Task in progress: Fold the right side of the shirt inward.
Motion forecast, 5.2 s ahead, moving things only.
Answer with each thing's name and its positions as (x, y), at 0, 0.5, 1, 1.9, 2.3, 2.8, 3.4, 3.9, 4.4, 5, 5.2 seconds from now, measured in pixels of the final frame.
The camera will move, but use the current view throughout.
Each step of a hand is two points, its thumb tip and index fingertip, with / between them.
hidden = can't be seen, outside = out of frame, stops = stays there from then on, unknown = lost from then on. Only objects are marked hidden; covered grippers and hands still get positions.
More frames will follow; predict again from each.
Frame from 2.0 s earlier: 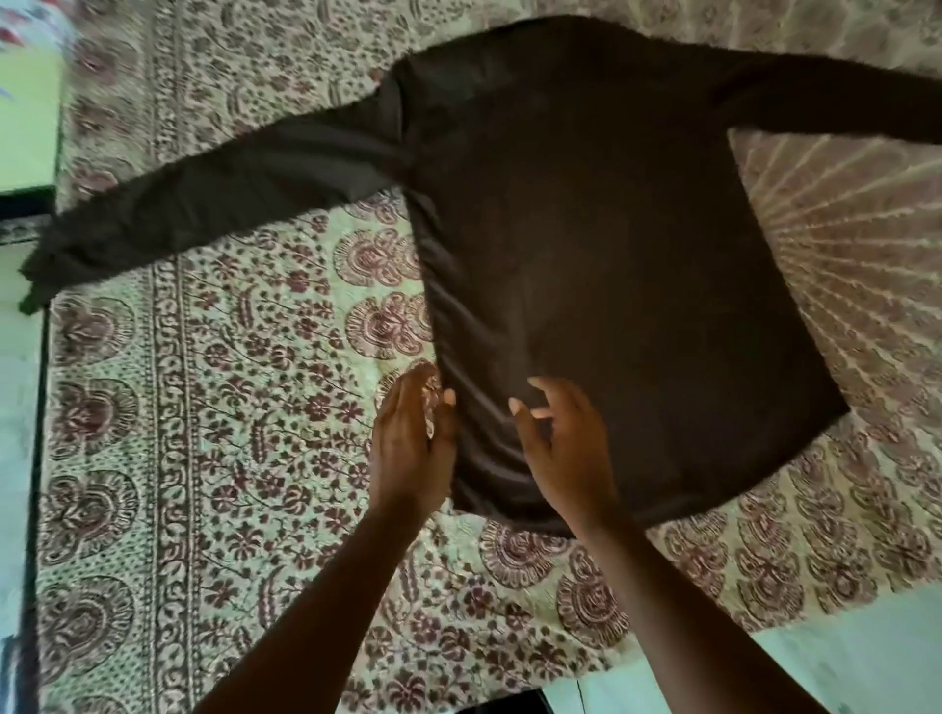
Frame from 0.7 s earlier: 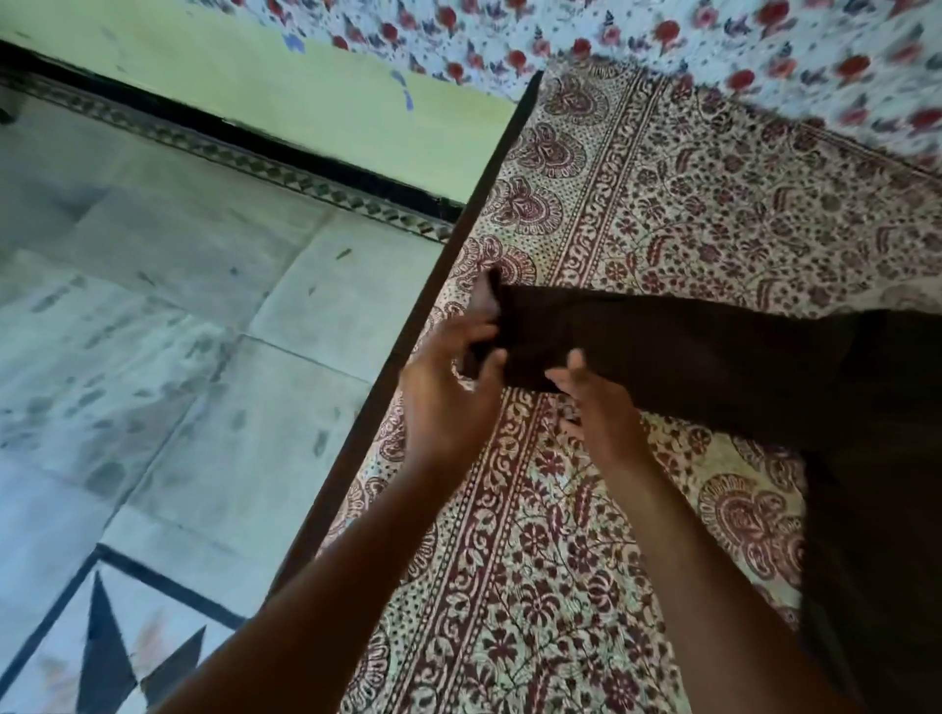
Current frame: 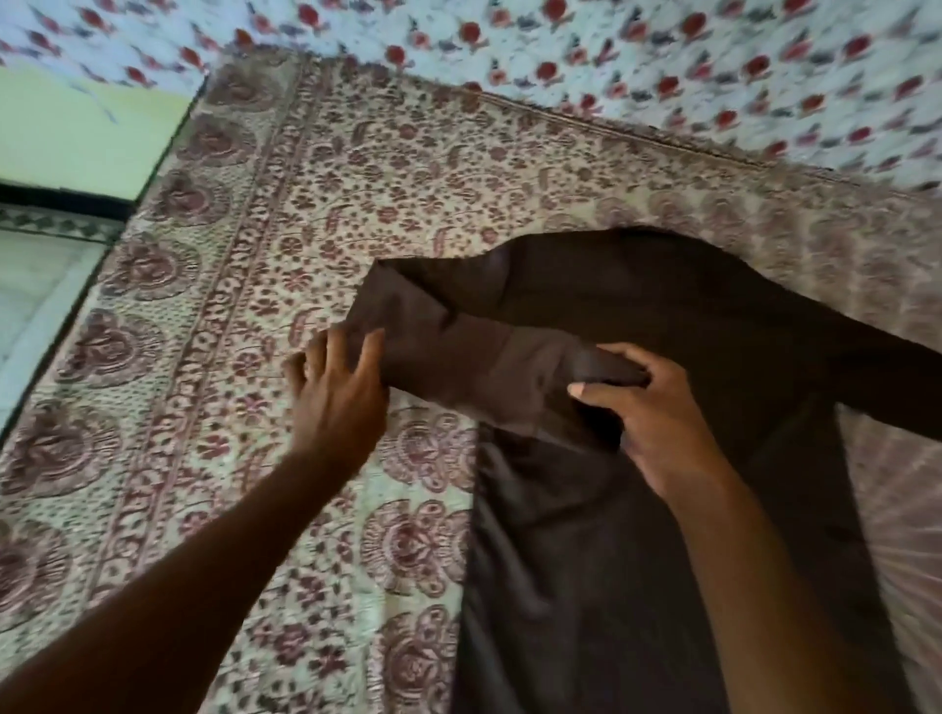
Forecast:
dark brown long-sleeved shirt: (648, 501) (697, 499) (719, 476) (722, 509) (751, 532) (766, 583) stops
left hand: (375, 395)/(365, 348) (673, 395)/(670, 384) (759, 394)/(750, 390) (549, 541)/(513, 512) (577, 686)/(554, 604) outside outside/(601, 680) outside outside/(593, 668) outside outside
right hand: (570, 394)/(575, 362) (916, 373)/(917, 365) (859, 366)/(895, 336) (712, 440)/(719, 406) (597, 538)/(600, 528) outside/(616, 664) outside outside outside (585, 701)/(586, 614) outside

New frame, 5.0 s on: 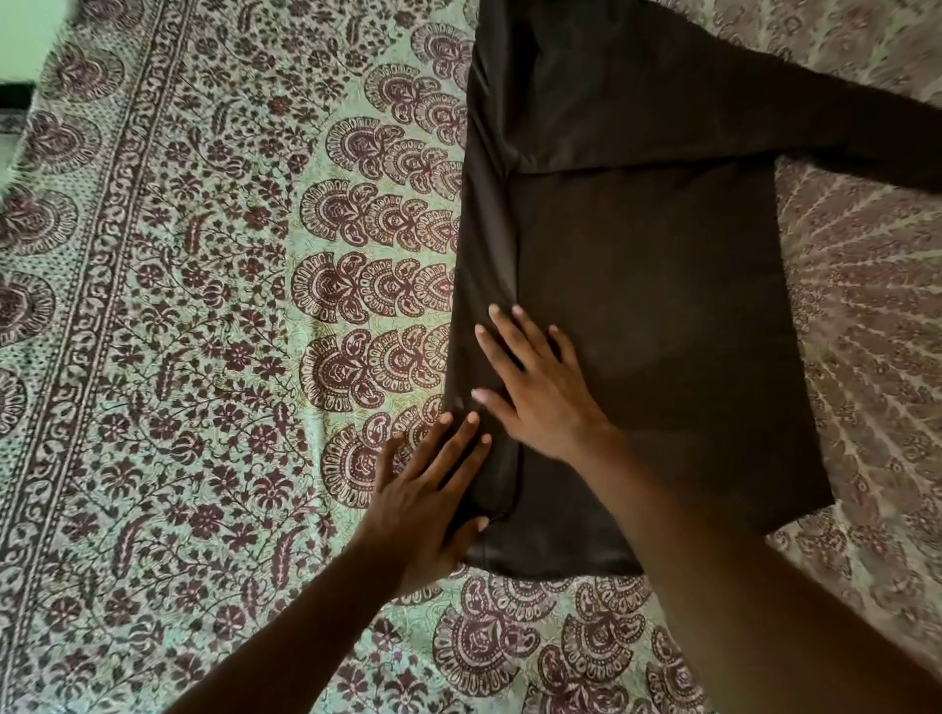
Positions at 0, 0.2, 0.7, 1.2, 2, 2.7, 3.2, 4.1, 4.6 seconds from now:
dark brown long-sleeved shirt: (633, 265) (636, 263) (627, 265) (631, 261) (616, 235) (626, 216) (635, 212) (628, 218) (634, 200)
left hand: (483, 514)/(479, 436) (483, 495)/(483, 442) (476, 431)/(467, 377) (497, 375)/(480, 284) (494, 218)/(489, 201) (509, 217)/(508, 152) (513, 179)/(515, 113) (617, 140)/(630, 116) (632, 128)/(626, 98)
right hand: (481, 390)/(487, 331) (513, 467)/(513, 400) (519, 388)/(511, 346) (509, 247)/(503, 225) (574, 79)/(566, 51) (587, 60)/(600, 34) (667, 69)/(677, 40) (731, 89)/(731, 38) (760, 40)/(791, 12)

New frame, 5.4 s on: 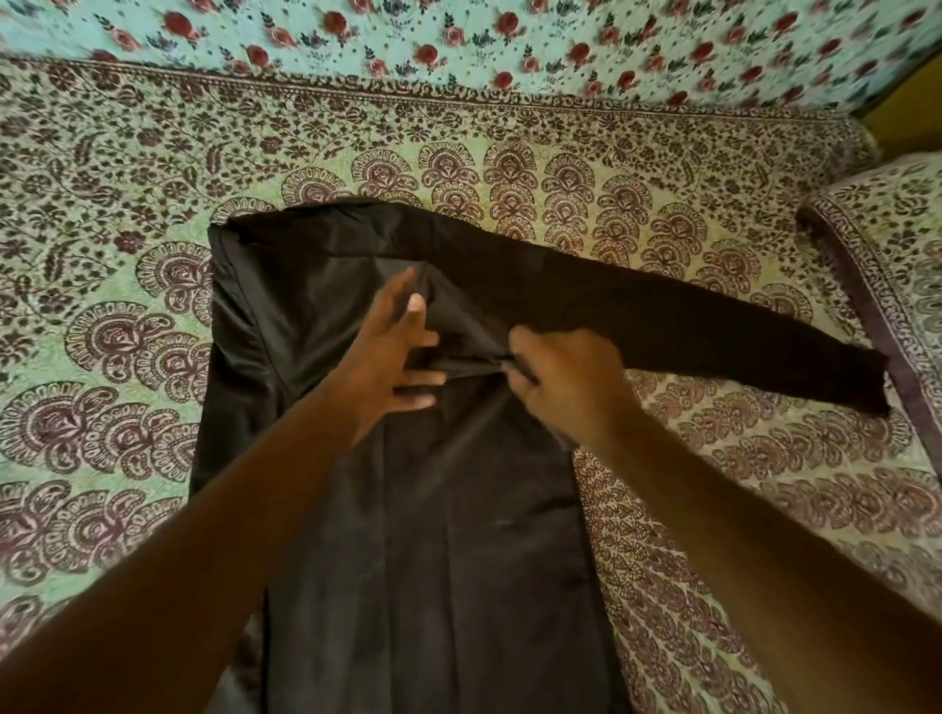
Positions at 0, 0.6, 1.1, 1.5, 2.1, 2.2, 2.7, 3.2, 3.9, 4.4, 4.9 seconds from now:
dark brown long-sleeved shirt: (412, 464) (397, 508) (389, 552) (370, 623) (366, 638) (365, 641) (360, 641) (383, 576) (409, 492) (410, 464) (406, 467)
left hand: (423, 300)/(425, 285) (277, 515)/(286, 455) (206, 578)/(203, 515) (229, 616)/(251, 583) outside outside outside (211, 704)/(207, 647) (235, 329)/(185, 317) (227, 255)/(230, 252) (255, 316)/(227, 304)
right hand: (509, 372)/(523, 354) (395, 589)/(421, 512) (341, 660)/(386, 545) outside outside outside outside (342, 673)/(374, 635) (335, 421)/(349, 415) (381, 397)/(386, 398) (392, 375)/(400, 373)

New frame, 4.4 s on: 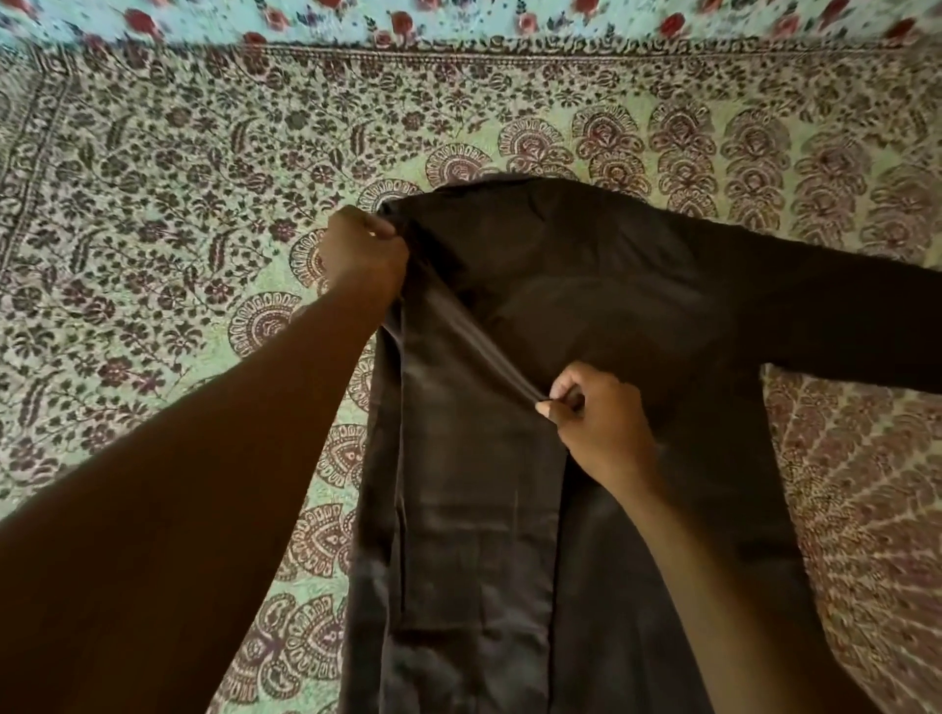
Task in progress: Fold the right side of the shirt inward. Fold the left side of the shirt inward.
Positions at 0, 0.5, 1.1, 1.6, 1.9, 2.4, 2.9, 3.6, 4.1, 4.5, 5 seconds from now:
dark brown long-sleeved shirt: (581, 486) (581, 490) (573, 546) (583, 586) (587, 625) (593, 669) (609, 657) (731, 539) (836, 410) (754, 430) (630, 515)
left hand: (386, 242)/(390, 239) (418, 310)/(389, 297) (426, 596)/(391, 571) (432, 686)/(406, 660) outside outside outside outside outside outside (618, 469)/(647, 413)
right hand: (545, 404)/(555, 407) (557, 380)/(570, 378) (482, 538)/(563, 447) (513, 671)/(609, 555) outside/(608, 647) outside outside outside outside outside (830, 356)/(857, 389)

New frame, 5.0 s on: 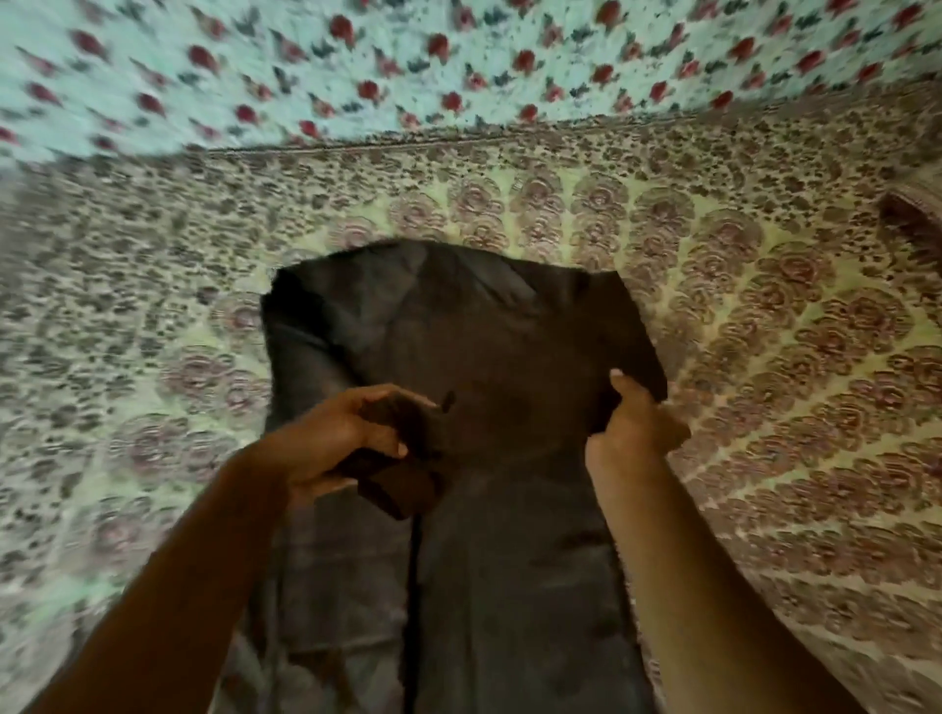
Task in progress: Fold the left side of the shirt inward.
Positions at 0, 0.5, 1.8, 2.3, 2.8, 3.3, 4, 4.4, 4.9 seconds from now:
dark brown long-sleeved shirt: (449, 508) (402, 499) (395, 479) (399, 466) (394, 503) (391, 552) (387, 648) (383, 663) (382, 655)
left hand: (401, 464)/(430, 421) (81, 383)/(29, 370) (470, 284)/(482, 261) (480, 303)/(480, 282) (464, 496)/(478, 460) (490, 660)/(502, 651) outside outside outside
right hand: (609, 369)/(652, 395) (378, 372)/(377, 373) (532, 482)/(540, 456) (496, 488)/(500, 470) (509, 611)/(507, 573) (561, 684)/(575, 678) outside outside outside

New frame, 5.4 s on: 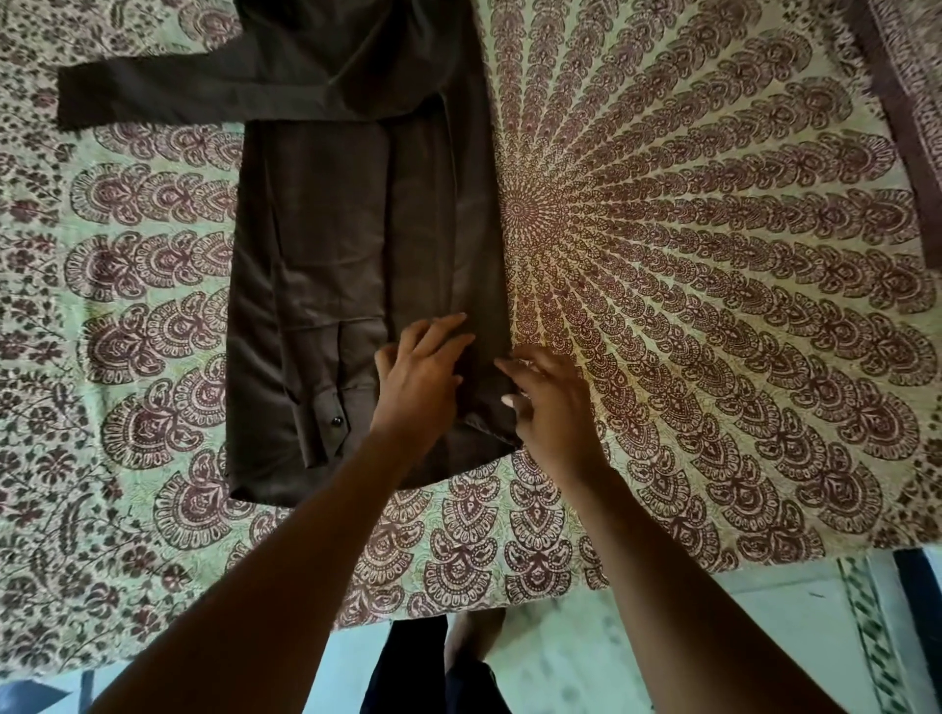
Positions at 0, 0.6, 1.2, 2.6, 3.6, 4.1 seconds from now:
dark brown long-sleeved shirt: (368, 213) (367, 211) (361, 186) (352, 160) (371, 209) (370, 211)
left hand: (456, 385)/(469, 331) (469, 371)/(462, 279) (333, 181)/(326, 154) (389, 152)/(372, 169) (397, 406)/(424, 378) (410, 323)/(415, 290)
right hand: (509, 401)/(501, 360) (495, 387)/(483, 318) (413, 235)/(423, 185) (458, 105)/(447, 122) (462, 320)/(475, 286) (448, 293)/(480, 294)

